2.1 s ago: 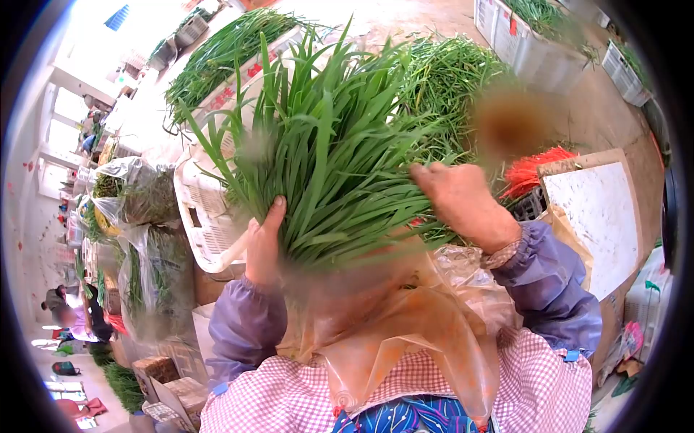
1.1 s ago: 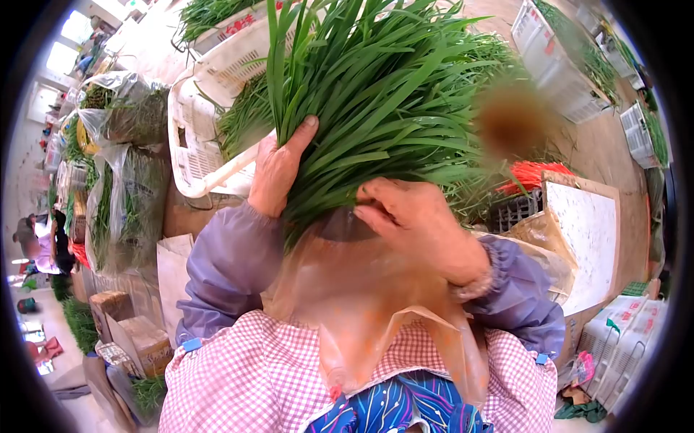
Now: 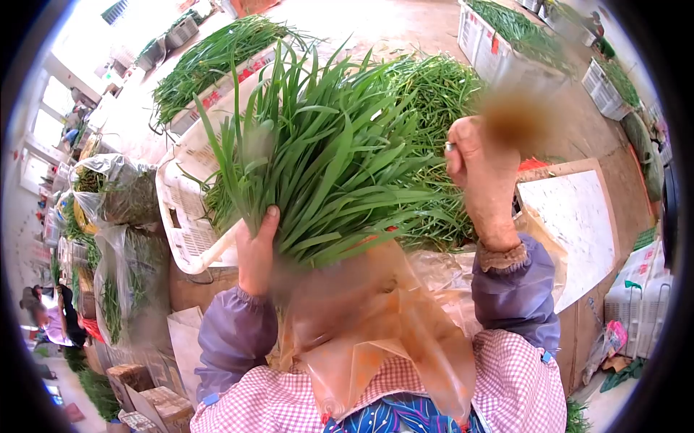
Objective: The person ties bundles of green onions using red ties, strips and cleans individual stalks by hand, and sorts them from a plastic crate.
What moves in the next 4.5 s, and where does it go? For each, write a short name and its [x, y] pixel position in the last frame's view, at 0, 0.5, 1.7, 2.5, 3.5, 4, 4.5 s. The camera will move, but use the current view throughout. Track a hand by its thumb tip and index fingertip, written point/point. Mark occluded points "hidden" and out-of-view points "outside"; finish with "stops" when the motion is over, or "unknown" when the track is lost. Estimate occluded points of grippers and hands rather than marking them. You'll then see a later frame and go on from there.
tied bundle of green onions: [320, 173] [291, 239] outside outside outside stops
left hand: [271, 209]/[277, 206] [318, 284]/[261, 205] outside outside [260, 392]/[267, 397] [223, 365]/[229, 362] [230, 320]/[231, 320]
right hand: [458, 121]/[451, 140] [461, 97]/[454, 97] [251, 210]/[256, 209] [348, 153]/[340, 144] [320, 179]/[333, 192] [413, 203]/[420, 201] [457, 204]/[462, 204]

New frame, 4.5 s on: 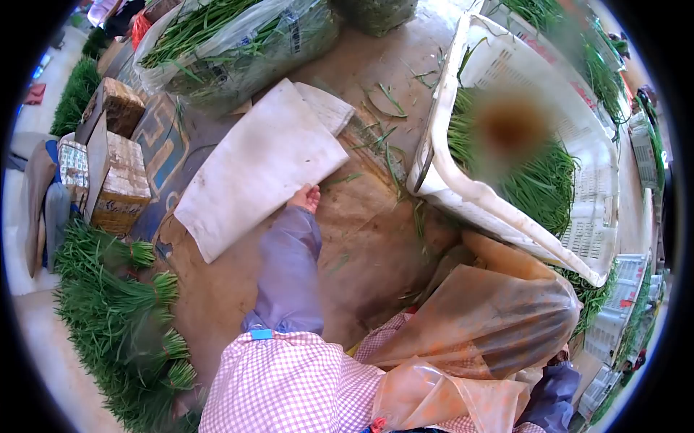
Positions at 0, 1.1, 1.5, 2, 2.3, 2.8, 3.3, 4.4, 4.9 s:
loose bunch of green onions: hidden [492, 146] [492, 146] [485, 142] [488, 146] [565, 153] [580, 181] [576, 365] [538, 328]
left hand: [308, 183]/[307, 182] [320, 163]/[323, 170] [341, 183]/[342, 189] [347, 193]/[347, 195] [346, 186]/[344, 184] [523, 144]/[526, 109] [578, 201]/[581, 166] [584, 362]/[569, 342] [542, 316]/[527, 317]
right hand: [550, 346]/[550, 348] [505, 164]/[500, 129] [474, 173]/[464, 124] [477, 160]/[472, 120] [477, 167]/[473, 129] [555, 168]/[565, 133] [560, 208]/[578, 165] [586, 334]/[583, 328] [539, 304]/[528, 294]

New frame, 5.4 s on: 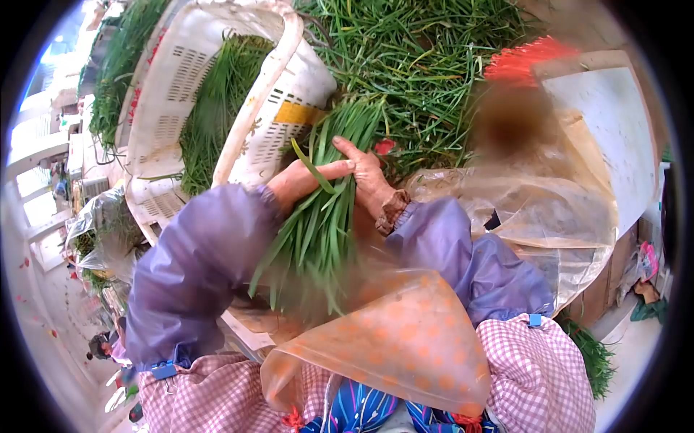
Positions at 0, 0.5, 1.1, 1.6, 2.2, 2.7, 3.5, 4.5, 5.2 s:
loose bunch of green onions: [325, 200] [310, 117] [215, 148] [244, 207] [243, 214] [238, 218] [258, 211] [254, 214] [260, 223]
left hand: [351, 164]/[348, 175] [298, 244]/[302, 209] [175, 286]/[162, 229] [239, 322]/[243, 304] [246, 318]/[255, 303] [258, 319]/[261, 296] [266, 312]/[263, 296] [267, 315]/[264, 286] [262, 326]/[267, 292]
right hand: [336, 139]/[333, 137] [294, 133]/[316, 90] [383, 55]/[328, 49] outside [325, 16]/[321, 27] [312, 174]/[331, 174] [427, 105]/[421, 94] [289, 195]/[279, 174] [302, 119]/[291, 108]

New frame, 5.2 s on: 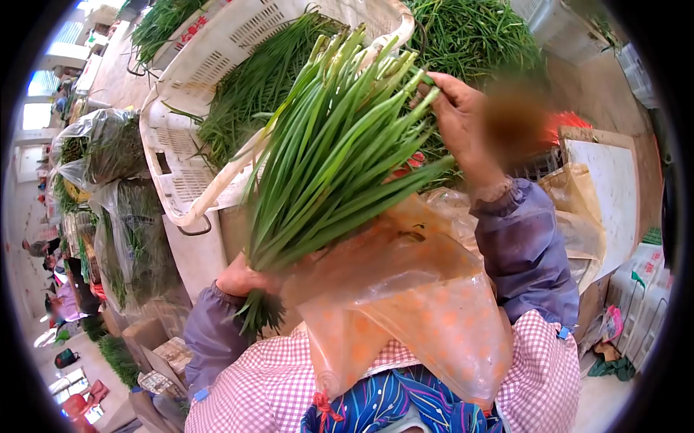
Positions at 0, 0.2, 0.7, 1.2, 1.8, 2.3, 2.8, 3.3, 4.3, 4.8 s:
loose bunch of green onions: [325, 168] [328, 167] [331, 163] [322, 175] [336, 176] [328, 183] [339, 176] [345, 177] [353, 181] [320, 212]
left hand: [278, 286]/[292, 249] [282, 285]/[294, 251] [284, 284]/[295, 250] [282, 291]/[292, 259] [285, 293]/[296, 254] [289, 292]/[304, 249] [283, 291]/[292, 254] [282, 288]/[292, 254] [284, 285]/[291, 242] [287, 280]/[293, 224]
right hand: [423, 89]/[416, 78] [446, 88]/[440, 80] [405, 96]/[410, 76] [381, 117]/[364, 101] [525, 67]/[517, 73] [367, 121]/[372, 116] [499, 78]/[499, 71] [460, 61]/[458, 62] [484, 65]/[484, 51] [414, 84]/[412, 83]

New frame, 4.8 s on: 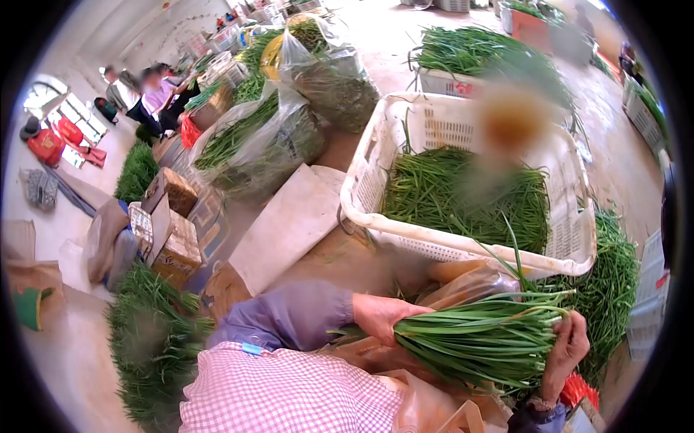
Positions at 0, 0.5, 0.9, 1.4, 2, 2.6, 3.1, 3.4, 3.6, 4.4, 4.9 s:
loose bunch of green onions: [477, 338] [477, 345] [472, 347] [473, 351] [478, 337] [470, 346] [478, 349] [474, 346] [474, 350] stops
left hand: [412, 350]/[449, 323] [410, 353]/[448, 326] [411, 349]/[451, 323] [405, 353]/[445, 322] [392, 357]/[427, 323] [409, 357]/[443, 320] [397, 359]/[435, 324] [403, 357]/[441, 322] [402, 354]/[444, 322] [397, 354]/[448, 322] [394, 354]/[440, 318]
right hand: [567, 317]/[566, 314] [551, 334]/[556, 330] [536, 344]/[541, 336] [525, 348]/[527, 344] [605, 346]/[602, 343] [532, 334]/[528, 318] [580, 316]/[573, 325] [575, 347]/[584, 336] [566, 319]/[571, 307] [542, 325]/[540, 333] [592, 343]/[598, 336]

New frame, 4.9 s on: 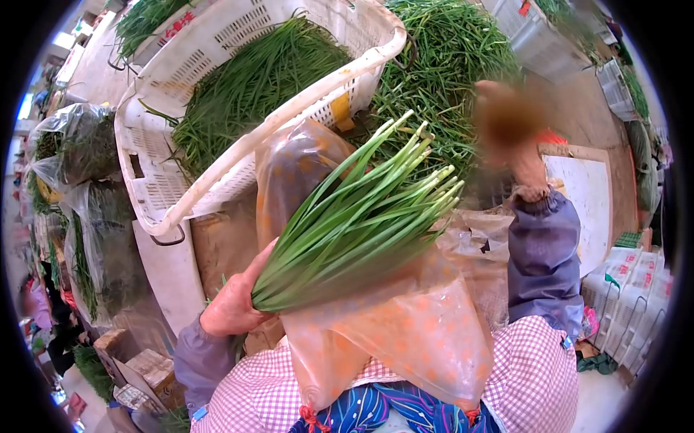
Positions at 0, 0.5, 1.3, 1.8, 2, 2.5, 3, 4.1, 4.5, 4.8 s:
loose bunch of green onions: [347, 227] [347, 230] [352, 221] [337, 210] [339, 206] [338, 206] [362, 104] [359, 202] [354, 218] [338, 217]
left hand: [281, 303]/[276, 237] [281, 306]/[277, 238] [274, 317]/[276, 245] [263, 311]/[276, 270] [259, 311]/[277, 274] [271, 314]/[268, 255] [223, 167]/[283, 34] [265, 278]/[264, 247] [271, 277]/[271, 248] [271, 277]/[272, 249]
right hand: [485, 97]/[485, 86] [446, 104]/[451, 116] [468, 101]/[454, 95] [544, 111]/[533, 102] [439, 164]/[425, 142] [423, 155]/[405, 155] [466, 105]/[461, 102] [557, 79]/[558, 65] [415, 157]/[418, 139] [373, 165]/[361, 141]

